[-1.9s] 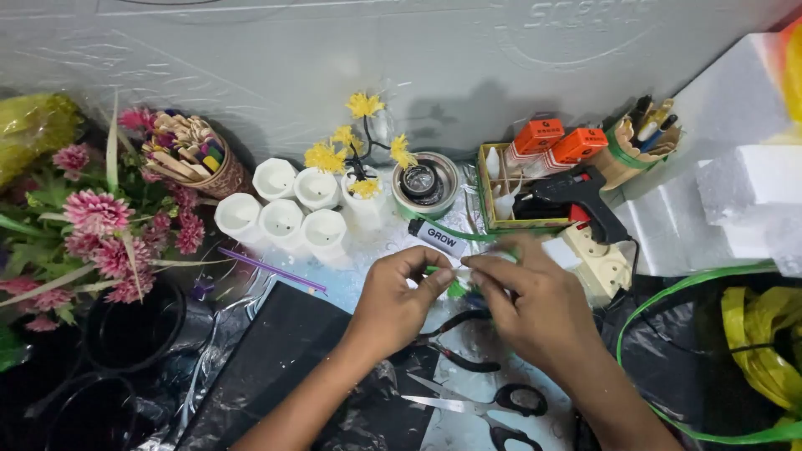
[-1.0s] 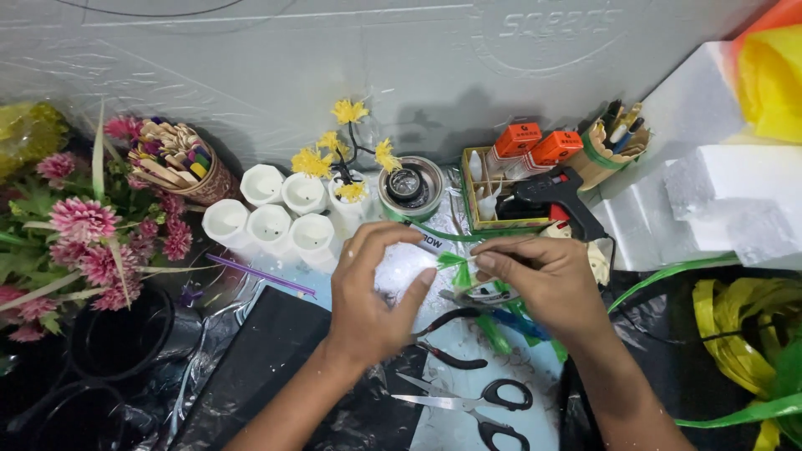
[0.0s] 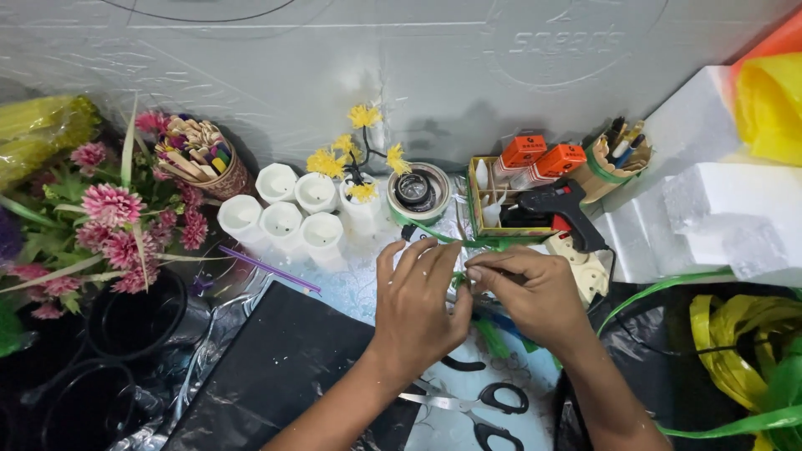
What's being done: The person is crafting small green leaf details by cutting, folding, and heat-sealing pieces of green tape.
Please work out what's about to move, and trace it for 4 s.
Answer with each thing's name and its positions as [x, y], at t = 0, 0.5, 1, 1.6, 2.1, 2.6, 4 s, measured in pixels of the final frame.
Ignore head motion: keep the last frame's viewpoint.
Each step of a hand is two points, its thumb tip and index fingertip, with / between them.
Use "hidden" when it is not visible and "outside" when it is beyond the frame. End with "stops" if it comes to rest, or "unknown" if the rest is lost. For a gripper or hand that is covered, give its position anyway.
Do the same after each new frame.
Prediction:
left hand: [462, 284]/[461, 245] [453, 274]/[457, 253] [465, 274]/[460, 266] [457, 269]/[461, 271] [452, 264]/[456, 262] [466, 288]/[470, 251] [463, 279]/[473, 278]
right hand: [471, 269]/[467, 263] [476, 266]/[473, 261] [484, 257]/[477, 252] [479, 262]/[474, 269] [475, 265]/[474, 268] [477, 267]/[472, 266] [476, 275]/[470, 279]

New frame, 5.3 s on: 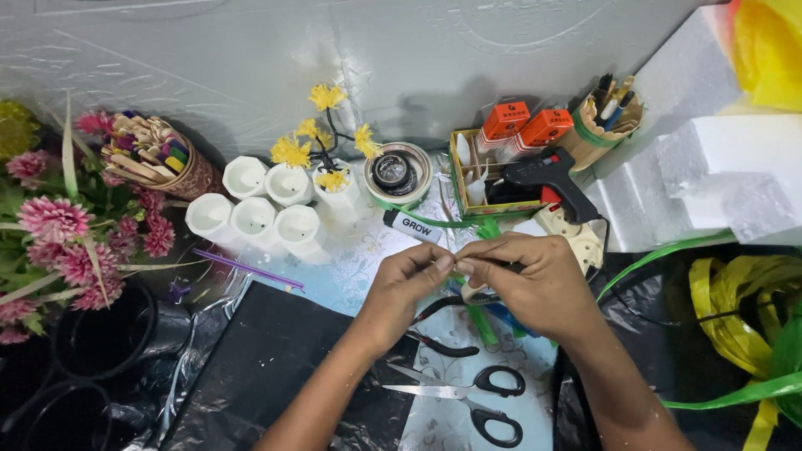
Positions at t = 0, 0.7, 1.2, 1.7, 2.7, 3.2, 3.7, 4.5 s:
left hand: [455, 253]/[469, 261] [446, 261]/[456, 262] [435, 248]/[463, 251] [448, 258]/[461, 290] [446, 291]/[447, 307] [451, 300]/[452, 311] [452, 279]/[455, 278] [454, 279]/[463, 304]
right hand: [460, 264]/[452, 258] [462, 257]/[455, 251] [462, 261]/[457, 259] [457, 264]/[454, 269] [451, 275]/[447, 275] [457, 281]/[449, 284] [461, 264]/[457, 264] [469, 272]/[458, 263]

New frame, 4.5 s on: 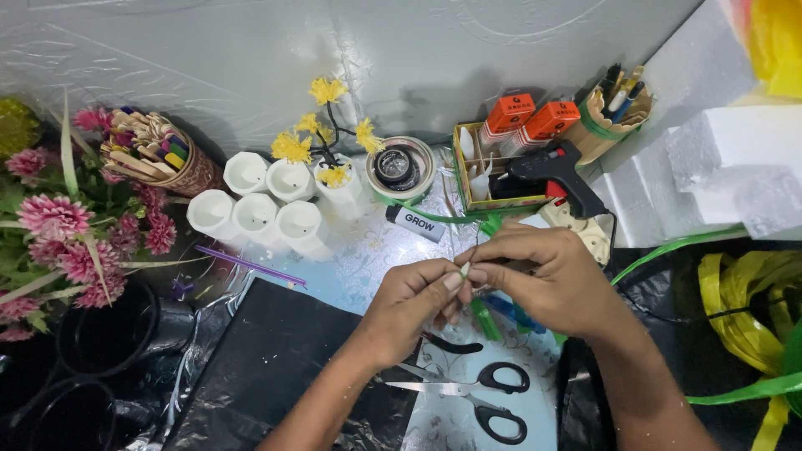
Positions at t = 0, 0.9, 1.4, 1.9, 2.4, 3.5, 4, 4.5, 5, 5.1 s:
small fringed green tape tuft: [462, 272] [453, 272] [457, 265] [459, 273] [453, 272] [459, 277] [456, 280] [443, 272] [451, 274] [451, 273]
left hand: [457, 276]/[466, 302] [461, 278]/[457, 238] [449, 268]/[460, 276] [458, 282]/[460, 306] [468, 280]/[455, 262] [454, 264]/[464, 261] [453, 263]/[463, 268] [464, 281]/[461, 271] [463, 280]/[456, 250] [455, 280]/[452, 254]
right hand: [472, 270]/[460, 261] [468, 262]/[465, 265] [463, 266]/[458, 265] [466, 276]/[458, 278] [467, 261]/[464, 262] [461, 260]/[461, 271] [464, 261]/[457, 269] [460, 259]/[455, 270] [462, 259]/[455, 260] [462, 258]/[456, 260]

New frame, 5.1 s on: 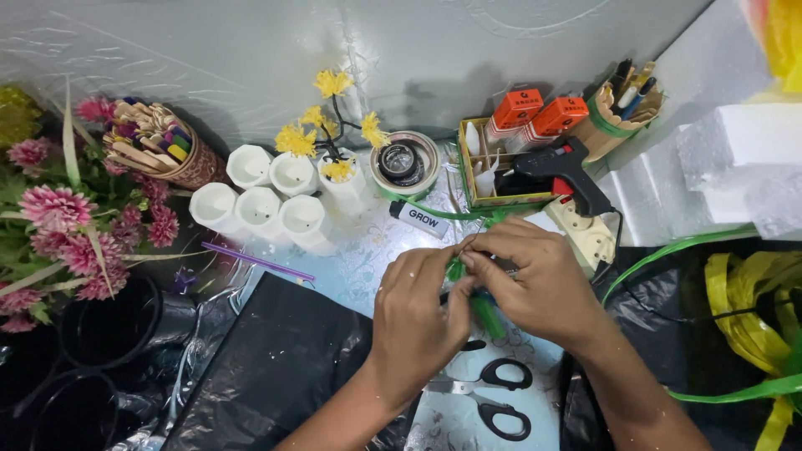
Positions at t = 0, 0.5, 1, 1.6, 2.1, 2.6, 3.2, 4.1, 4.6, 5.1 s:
small fringed green tape tuft: [455, 268] [448, 266] [442, 261] [446, 263] [441, 263] [435, 257] [437, 259] [457, 244] [455, 245] [454, 250]
left hand: [459, 276]/[456, 249] [472, 269]/[467, 259] [452, 252]/[466, 262] [472, 271]/[466, 254] [460, 258]/[468, 267] [440, 250]/[461, 270] [447, 250]/[462, 276] [476, 261]/[466, 258] [459, 251]/[467, 257] [447, 257]/[456, 258]
right hand: [466, 254]/[460, 256] [467, 250]/[460, 260] [463, 251]/[457, 254] [468, 251]/[460, 267] [461, 253]/[459, 264] [458, 254]/[451, 254] [457, 249]/[452, 257] [477, 240]/[471, 237] [475, 239]/[469, 240] [470, 244]/[465, 243]

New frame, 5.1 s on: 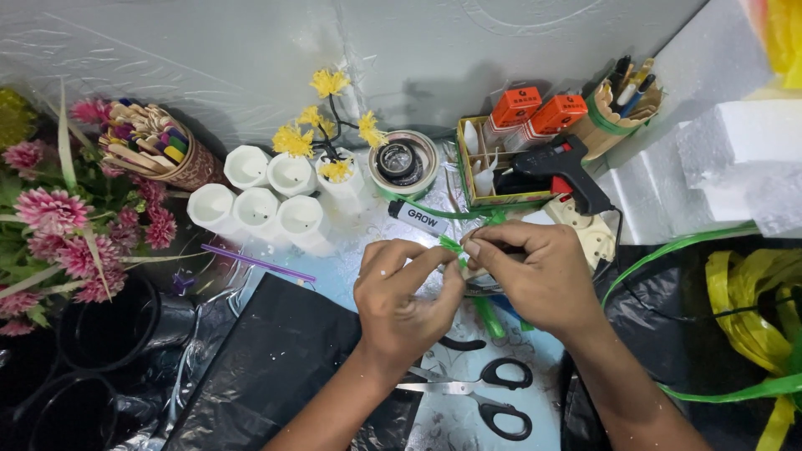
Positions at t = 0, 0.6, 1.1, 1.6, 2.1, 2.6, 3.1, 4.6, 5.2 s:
small fringed green tape tuft: [454, 251] [453, 257] [455, 256] [455, 261] [457, 269] [457, 265] [464, 256] [455, 282] [452, 278]
left hand: [446, 257]/[455, 258] [470, 267]/[455, 218] [447, 251]/[454, 257] [453, 259]/[465, 277] [459, 274]/[468, 293] [469, 268]/[458, 249] [458, 259]/[465, 258] [434, 245]/[445, 244] [440, 254]/[448, 256]
right hand: [470, 244]/[465, 243] [472, 243]/[462, 245] [465, 243]/[457, 246] [460, 253]/[449, 251] [461, 262]/[451, 267] [473, 250]/[469, 245] [468, 247]/[458, 242] [464, 266]/[465, 233] [464, 262]/[441, 233]

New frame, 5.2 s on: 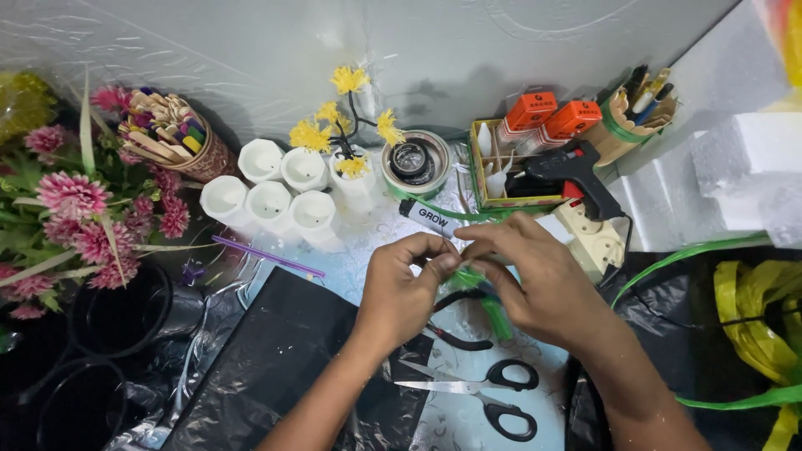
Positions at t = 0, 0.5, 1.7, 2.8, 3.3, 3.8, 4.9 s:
small fringed green tape tuft: [464, 277] [469, 282] [475, 273] [465, 285] [457, 268] [465, 265] [477, 260]
left hand: [451, 253]/[460, 256] [461, 258]/[467, 263] [477, 268]/[472, 264] [452, 263]/[464, 275] [474, 275]/[476, 275] [474, 267]/[471, 247] [471, 266]/[479, 271]
right hand: [477, 261]/[455, 232] [483, 257]/[463, 232] [479, 261]/[475, 254] [486, 259]/[475, 256] [488, 253]/[470, 252] [483, 250]/[473, 248] [488, 253]/[511, 180]

